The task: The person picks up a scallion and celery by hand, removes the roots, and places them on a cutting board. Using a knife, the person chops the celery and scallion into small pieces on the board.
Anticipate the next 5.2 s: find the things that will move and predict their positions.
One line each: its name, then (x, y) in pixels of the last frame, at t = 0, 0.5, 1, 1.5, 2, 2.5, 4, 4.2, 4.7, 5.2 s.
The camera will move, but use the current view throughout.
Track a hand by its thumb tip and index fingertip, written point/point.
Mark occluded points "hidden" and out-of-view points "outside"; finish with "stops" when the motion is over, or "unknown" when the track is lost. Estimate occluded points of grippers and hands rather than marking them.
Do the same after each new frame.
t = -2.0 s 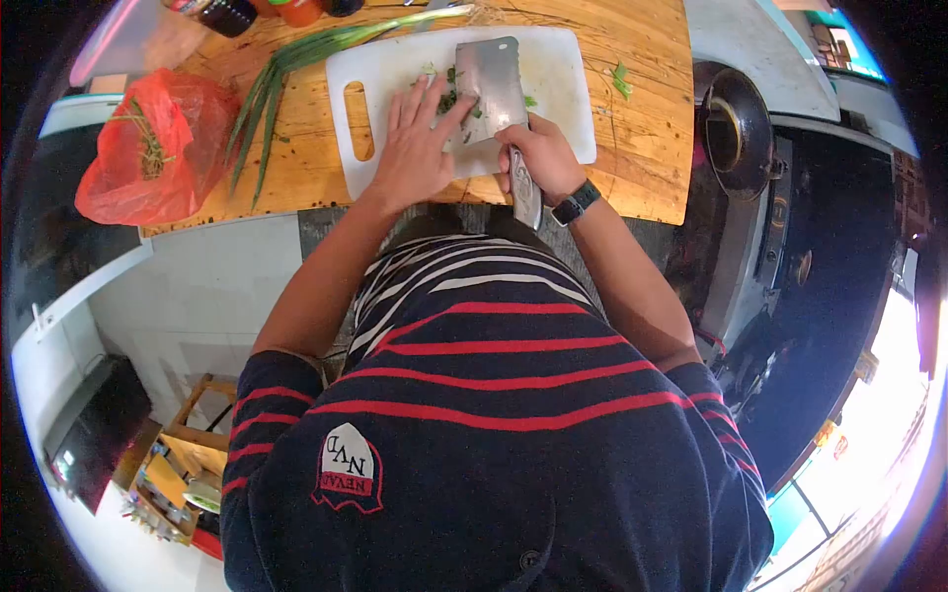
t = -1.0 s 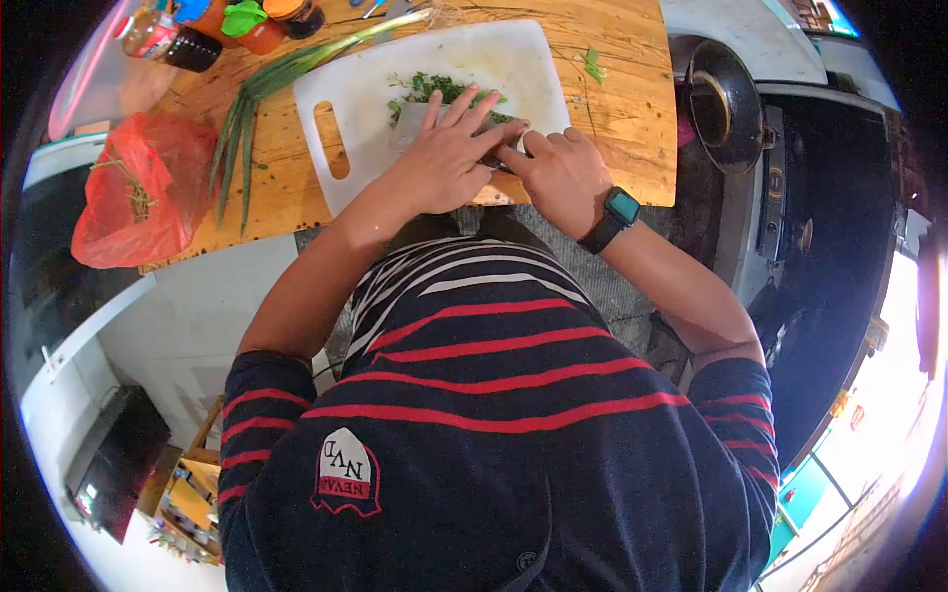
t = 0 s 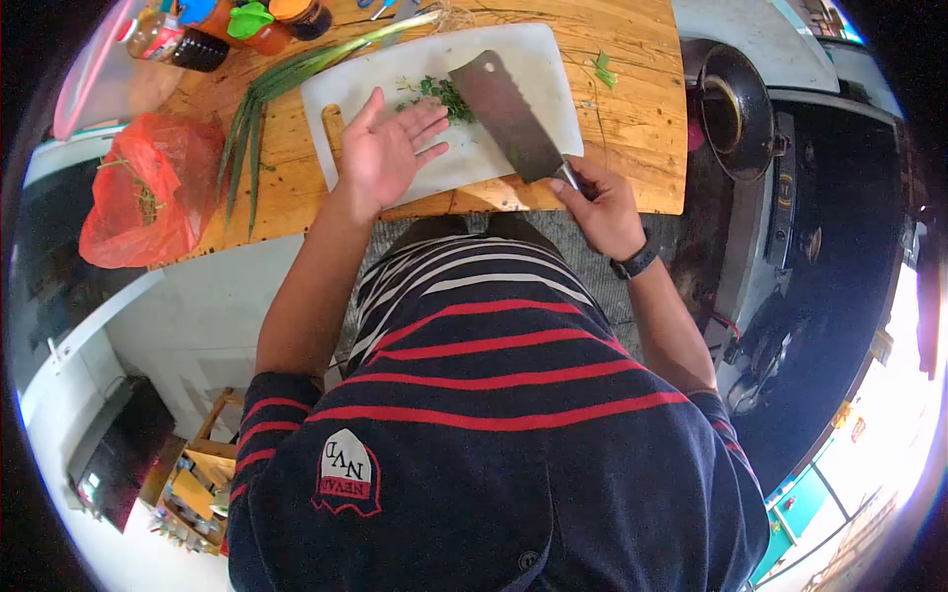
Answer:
steel cleaver: (521, 136) (501, 143) (432, 150) (485, 122) (478, 112) (461, 134) (539, 108) (542, 115) (553, 133) (555, 155)
pile of chopped celery: (446, 98) (446, 98) (446, 98) (493, 98) (492, 96) (487, 94) (488, 106) stops
left hand: (378, 86)/(436, 99) (356, 90)/(432, 103) (279, 117)/(317, 100) (289, 134)/(319, 118) (295, 134)/(323, 120) (307, 133)/(336, 118) (478, 171)/(513, 111) (478, 168)/(528, 115) (448, 114)/(457, 58) (518, 161)/(555, 125)
right hand: (552, 183)/(556, 164) (534, 184)/(540, 166) (463, 179)/(464, 164) (506, 159)/(514, 146) (492, 153)/(498, 139) (492, 174)/(494, 161) (562, 133)/(554, 142) (567, 140)/(558, 148) (587, 199)/(585, 163) (581, 199)/(552, 176)

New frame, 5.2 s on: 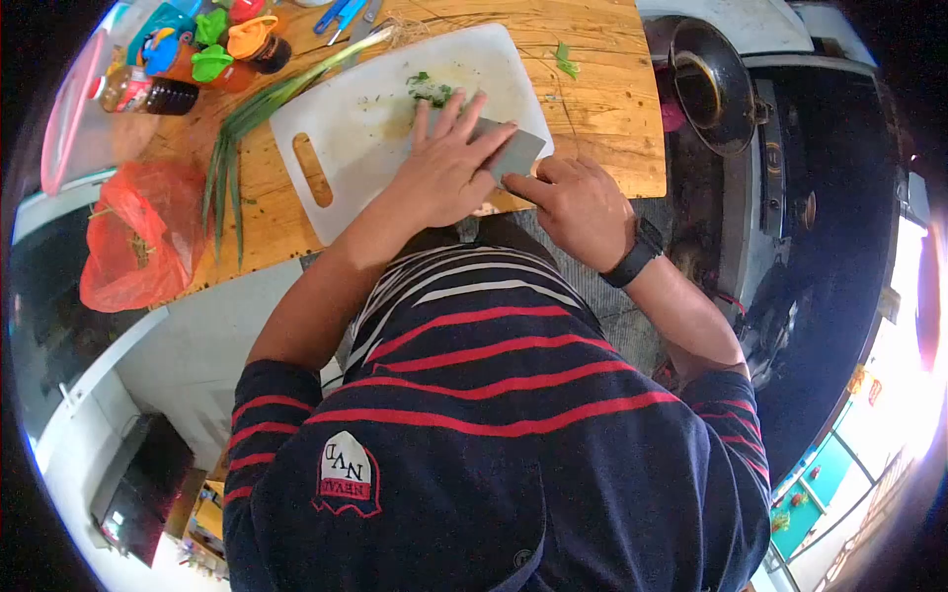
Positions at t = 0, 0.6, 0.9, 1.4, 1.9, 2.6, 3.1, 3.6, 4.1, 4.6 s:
steel cleaver: (512, 154) (540, 144) (502, 151) (504, 147) (501, 151) (517, 98) (511, 71) (435, 64) (417, 66) (418, 71)
left hand: (479, 166)/(513, 123) (393, 79)/(433, 92) (372, 80)/(441, 98) (365, 88)/(441, 104) (412, 121)/(434, 107) (389, 172)/(388, 144) (396, 127)/(387, 117) (372, 112)/(369, 98) (376, 115)/(372, 99) (379, 117)/(371, 99)
right hand: (545, 195)/(512, 175) (592, 211)/(577, 171) (550, 208)/(546, 170) (546, 205)/(543, 169) (548, 210)/(546, 173) (548, 129)/(542, 103) (552, 92)/(546, 72) (476, 76)/(467, 59) (454, 83)/(462, 71) (450, 91)/(458, 77)

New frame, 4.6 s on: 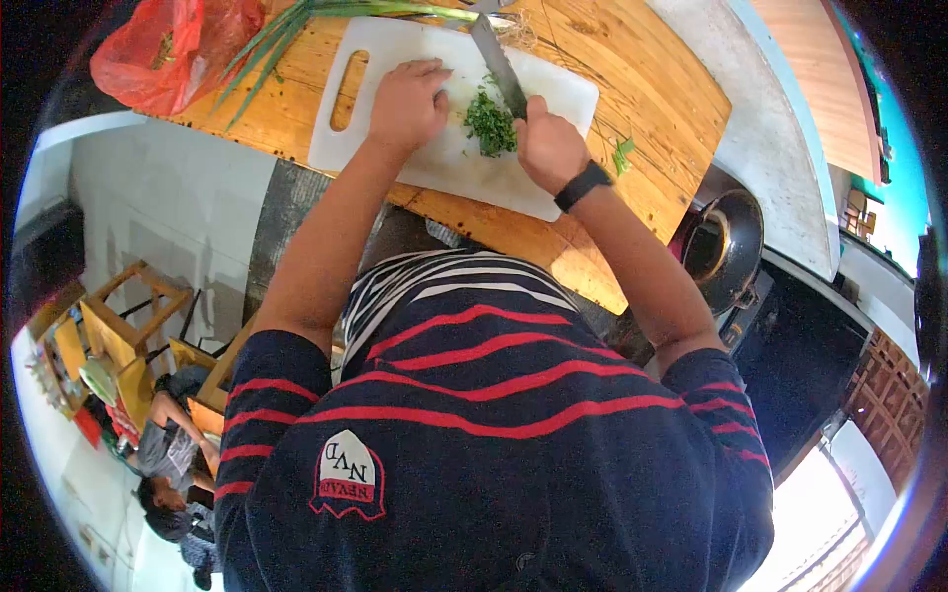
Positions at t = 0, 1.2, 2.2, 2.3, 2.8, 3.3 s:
steel cleaver: (505, 77) (513, 77) (516, 111) (514, 104) (505, 88) (499, 81)
right hand: (517, 114)/(533, 107) (528, 109)/(546, 104) (532, 153)/(545, 149) (532, 145)/(544, 139) (518, 129)/(534, 126) (509, 121)/(527, 115)

